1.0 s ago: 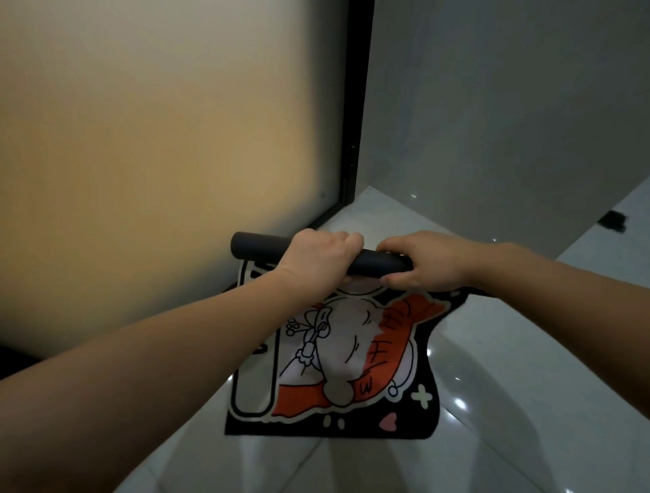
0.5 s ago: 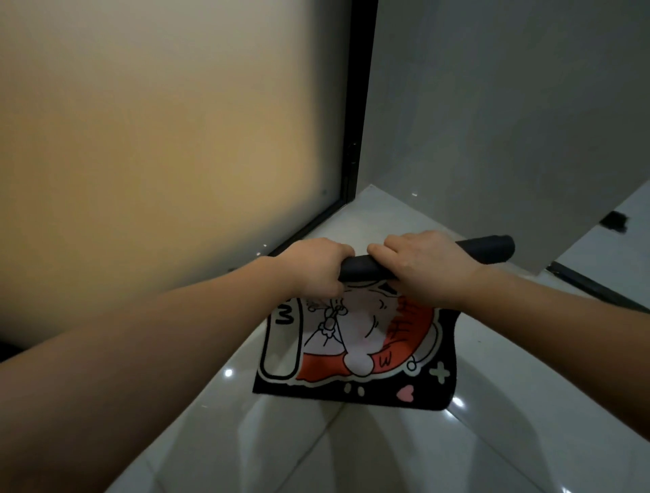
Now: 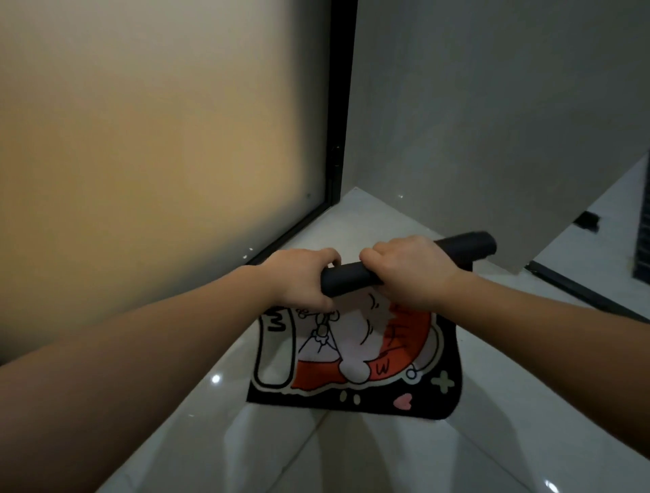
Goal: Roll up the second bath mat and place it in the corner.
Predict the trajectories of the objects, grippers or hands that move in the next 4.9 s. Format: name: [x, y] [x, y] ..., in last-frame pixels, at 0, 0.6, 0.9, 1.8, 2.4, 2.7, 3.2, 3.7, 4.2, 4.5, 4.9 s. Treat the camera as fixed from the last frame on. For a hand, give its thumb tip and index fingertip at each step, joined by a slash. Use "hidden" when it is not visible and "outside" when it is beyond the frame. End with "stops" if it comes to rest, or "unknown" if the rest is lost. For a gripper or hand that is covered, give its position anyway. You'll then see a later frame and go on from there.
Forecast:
black cartoon-print bath mat: [353, 323] [342, 316] [350, 299] [337, 297] [331, 294] [346, 278] [332, 275] [329, 276] [340, 277] [341, 284] [353, 285]
left hand: [332, 304]/[337, 270] [328, 287]/[332, 264] [332, 300]/[341, 277] [325, 283]/[330, 270] [325, 283]/[324, 265] [328, 308]/[333, 268] [317, 285]/[324, 258] [314, 283]/[323, 262] [330, 299]/[334, 273] [325, 286]/[330, 266] [347, 299]/[358, 256]
right hand: [374, 275]/[372, 264] [377, 288]/[374, 275] [377, 281]/[368, 264] [366, 317]/[359, 287] [365, 297]/[363, 273] [371, 276]/[372, 261] [377, 299]/[374, 281] [372, 300]/[369, 275] [377, 280]/[375, 264] [392, 314]/[384, 290] [384, 314]/[381, 300]

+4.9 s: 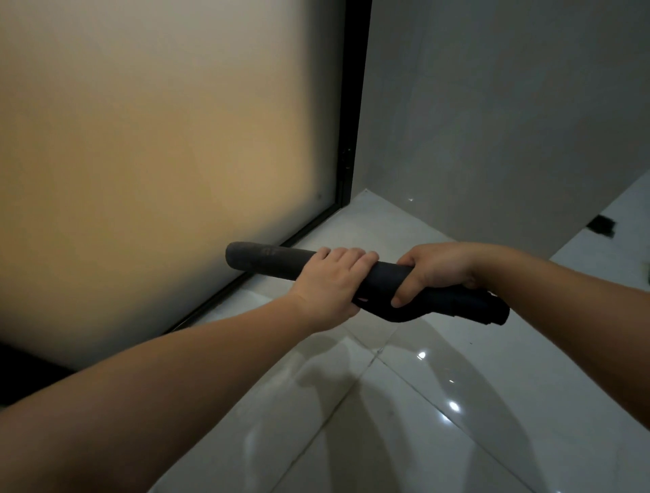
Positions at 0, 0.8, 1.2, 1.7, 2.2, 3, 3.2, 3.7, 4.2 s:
black cartoon-print bath mat: [366, 283] [361, 241] [357, 251] [362, 234] [347, 244] [241, 335] [201, 350] outside outside
left hand: [360, 296]/[371, 254] [386, 254]/[358, 220] [381, 259]/[359, 225] [381, 243]/[367, 196] [368, 252]/[358, 214] [269, 345]/[268, 308] [227, 361]/[224, 326] outside outside
right hand: [397, 311]/[393, 298] [356, 148]/[349, 116] [358, 173]/[343, 147] [360, 152]/[346, 114] [360, 207]/[339, 122] [293, 297]/[276, 290] [242, 329]/[235, 323] outside outside

